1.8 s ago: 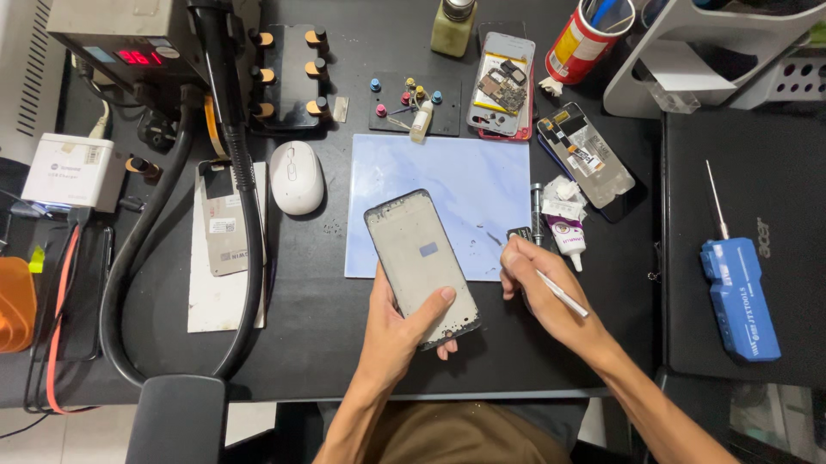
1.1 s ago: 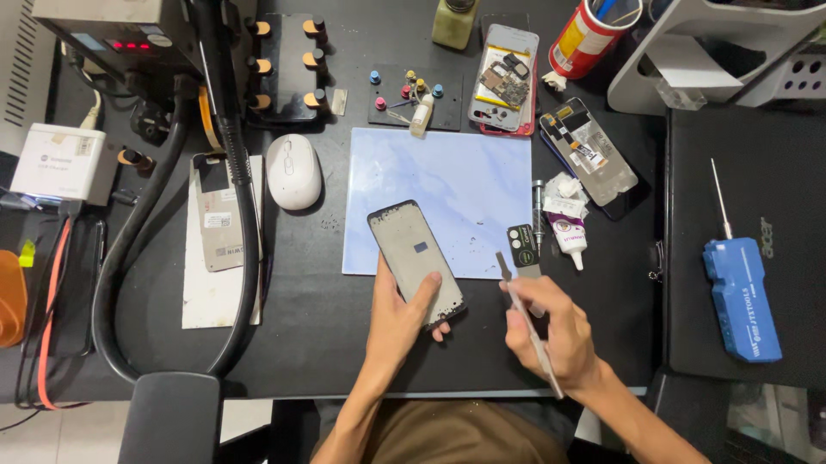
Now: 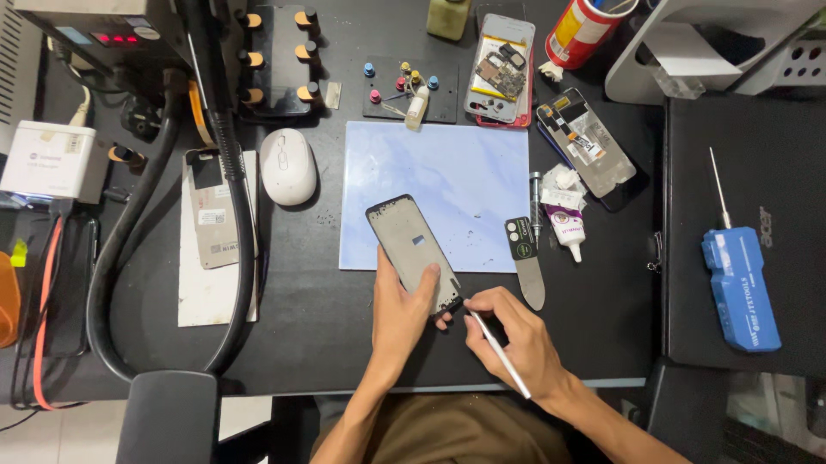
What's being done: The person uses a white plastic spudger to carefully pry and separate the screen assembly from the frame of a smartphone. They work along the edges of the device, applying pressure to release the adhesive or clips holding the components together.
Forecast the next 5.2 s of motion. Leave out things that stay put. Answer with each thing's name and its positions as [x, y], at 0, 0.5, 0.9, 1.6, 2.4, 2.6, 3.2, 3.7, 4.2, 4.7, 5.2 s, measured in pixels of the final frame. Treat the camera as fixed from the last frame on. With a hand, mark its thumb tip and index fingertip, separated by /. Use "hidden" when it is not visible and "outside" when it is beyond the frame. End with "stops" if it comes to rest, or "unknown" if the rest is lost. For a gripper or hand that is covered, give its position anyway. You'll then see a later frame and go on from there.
thin white-silver pry tool: [492, 340] [495, 340] [493, 339] [491, 335] [495, 313] [502, 323] [495, 334] [490, 325] [495, 334] [490, 325] [490, 336]
right hand: [470, 324]/[475, 305] [472, 319]/[475, 302] [472, 322]/[475, 304] [470, 318]/[471, 298] [473, 294]/[476, 280] [478, 300]/[480, 290] [470, 314]/[476, 296] [469, 306]/[471, 287] [471, 314]/[476, 297] [468, 307]/[470, 287] [465, 314]/[472, 302]

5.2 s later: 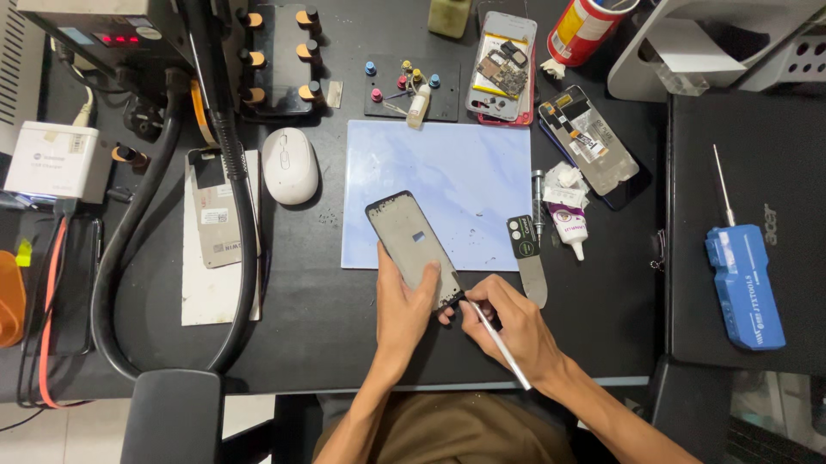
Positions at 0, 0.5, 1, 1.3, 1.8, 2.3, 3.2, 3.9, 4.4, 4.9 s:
gray smartphone frame with black edges: [414, 251] [414, 253] [412, 253] [414, 251] [415, 252] [414, 252] [410, 253] [410, 254] [428, 203] [425, 192]
thin white-silver pry tool: [492, 333] [495, 330] [490, 322] [496, 330] [489, 322] [502, 335] [492, 327] [509, 314] [511, 238] [487, 221]
left hand: [434, 262]/[414, 235] [433, 263]/[412, 237] [432, 261]/[410, 233] [432, 262]/[410, 232] [434, 261]/[413, 234] [433, 264]/[408, 233] [432, 264]/[409, 238] [430, 264]/[403, 228] [452, 227]/[425, 185] [438, 220]/[417, 168]
right hand: [466, 311]/[473, 299] [469, 311]/[473, 297] [465, 300]/[470, 288] [468, 308]/[474, 298] [465, 301]/[470, 289] [473, 309]/[480, 299] [465, 304]/[471, 293] [480, 279]/[477, 268] [466, 231]/[466, 226] [458, 219]/[463, 213]

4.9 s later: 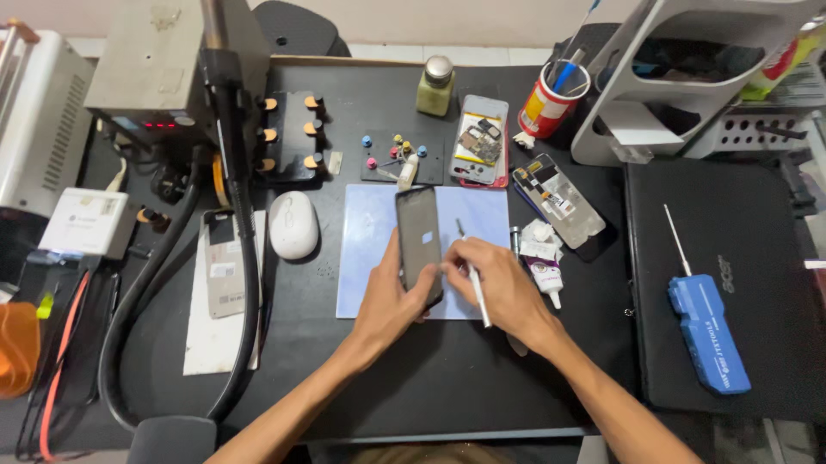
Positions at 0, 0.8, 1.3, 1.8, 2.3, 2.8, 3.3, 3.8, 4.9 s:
gray smartphone frame with black edges: [419, 247] [406, 275] [402, 277] [400, 280] [397, 283] [393, 283] [392, 284] [392, 283] [390, 273]
thin white-silver pry tool: [474, 273] [453, 294] [448, 297] [466, 288] [477, 284] [478, 337] [480, 340] [474, 340] [460, 319]
left hand: [430, 272]/[412, 227] [420, 285]/[416, 262] [416, 286]/[424, 257] [413, 288]/[424, 260] [409, 289]/[421, 261] [406, 279]/[417, 258] [410, 281]/[416, 260] [409, 281]/[415, 260] [406, 270]/[412, 253]
right hand: [448, 271]/[453, 266] [435, 292]/[438, 274] [432, 298]/[437, 280] [437, 291]/[444, 281] [451, 269]/[457, 275] [458, 317]/[464, 300] [452, 321]/[458, 309] [445, 321]/[453, 308] [438, 299]/[442, 289]

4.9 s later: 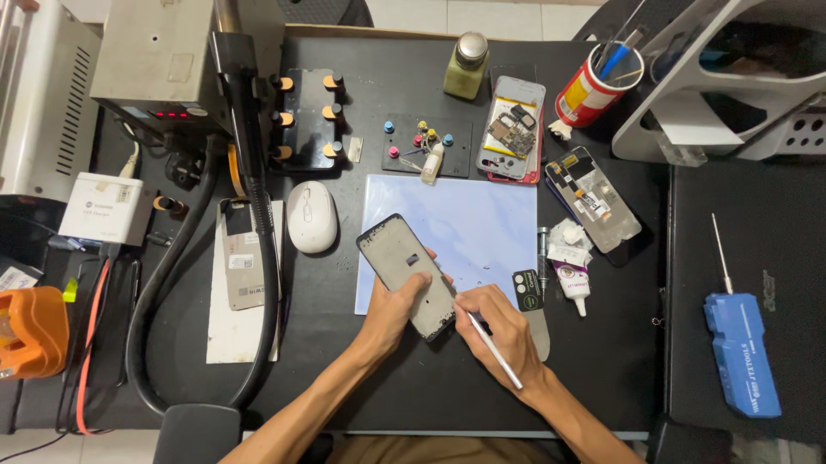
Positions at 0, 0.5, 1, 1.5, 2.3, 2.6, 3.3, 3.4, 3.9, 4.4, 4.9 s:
gray smartphone frame with black edges: [409, 277] [410, 275] [411, 277] [410, 277] [407, 278] [402, 277] [408, 278] [410, 278] [421, 281] [418, 291] [418, 291]
thin white-silver pry tool: [483, 335] [487, 341] [485, 337] [485, 339] [479, 333] [504, 319] [464, 311] [459, 313] [458, 313] [497, 290] [516, 274]
left hand: [426, 276]/[433, 256] [426, 276]/[432, 255] [426, 276]/[431, 256] [427, 277]/[433, 256] [423, 276]/[428, 257] [418, 276]/[423, 253] [421, 292]/[428, 267] [423, 294]/[432, 271] [433, 298]/[439, 291] [430, 295]/[443, 271] [430, 297]/[446, 274]
right hand: [459, 311]/[464, 302] [460, 316]/[467, 306] [458, 312]/[465, 300] [456, 311]/[465, 304] [453, 307]/[459, 302] [475, 288]/[472, 270] [436, 295]/[439, 280] [438, 297]/[442, 281] [443, 301]/[447, 281] [462, 286]/[465, 283] [470, 272]/[469, 283]

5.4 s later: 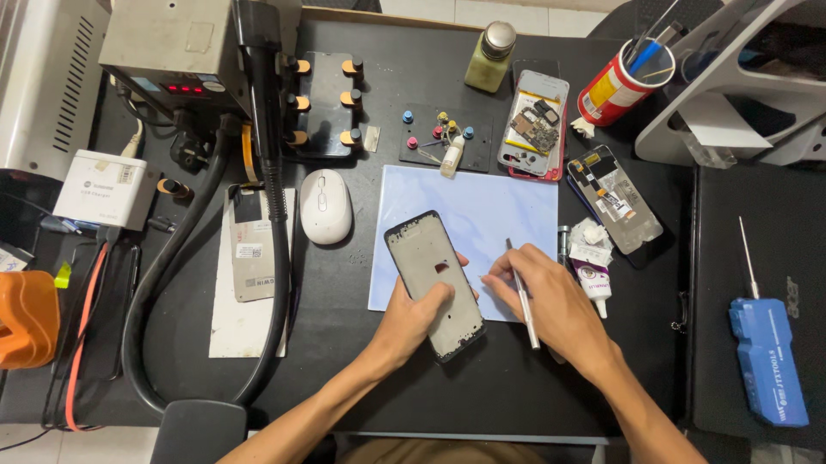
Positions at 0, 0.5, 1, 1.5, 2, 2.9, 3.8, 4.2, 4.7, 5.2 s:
gray smartphone frame with black edges: [435, 285] [444, 288] [444, 288] [447, 290] [447, 291] [441, 289] [451, 293] [456, 293] [447, 295] [441, 291]
thin white-silver pry tool: [523, 294] [510, 317] [497, 321] [502, 319] [534, 288] [520, 310] [501, 328] [498, 328] [537, 302] [541, 308]
left hand: [446, 290]/[462, 265] [458, 296]/[467, 274] [458, 295]/[469, 278] [462, 298]/[471, 280] [459, 298]/[474, 275] [452, 295]/[467, 274] [466, 305]/[476, 295] [464, 310]/[474, 303] [459, 303]/[471, 283] [450, 294]/[465, 265]
right hand: [488, 284]/[496, 278] [479, 299]/[478, 282] [475, 305]/[483, 293] [480, 305]/[487, 292] [485, 285]/[488, 293] [487, 293]/[484, 280] [480, 310]/[486, 299] [478, 318]/[488, 302] [491, 302]/[495, 296] [508, 272]/[502, 266]

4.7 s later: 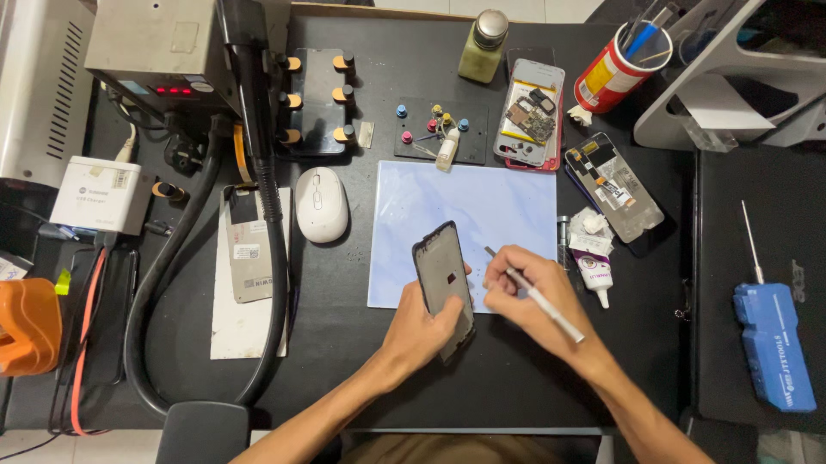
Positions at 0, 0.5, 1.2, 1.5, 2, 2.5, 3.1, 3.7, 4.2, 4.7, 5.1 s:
gray smartphone frame with black edges: [444, 289] [438, 286] [433, 288] [434, 290] [433, 289] [434, 291] [449, 311] [429, 291] stops
thin white-silver pry tool: [534, 294] [538, 300] [504, 358] [501, 357] [498, 357] [504, 353] [515, 339] [503, 352] [494, 344] [489, 338] [492, 347]
left hand: [455, 297]/[468, 276] [447, 288]/[461, 258] [446, 281]/[457, 260] [447, 283]/[457, 262] [445, 282]/[456, 261] [446, 283]/[455, 264] [456, 299]/[464, 282] [434, 274]/[414, 241] stops
right hand: [488, 294]/[492, 289] [504, 265]/[498, 259] [477, 331]/[484, 321] [477, 330]/[482, 321] [473, 334]/[480, 313] [480, 330]/[487, 317] [492, 312]/[501, 303] [476, 329]/[484, 319] [470, 323]/[476, 311] [466, 317]/[471, 309] [467, 324]/[474, 314]

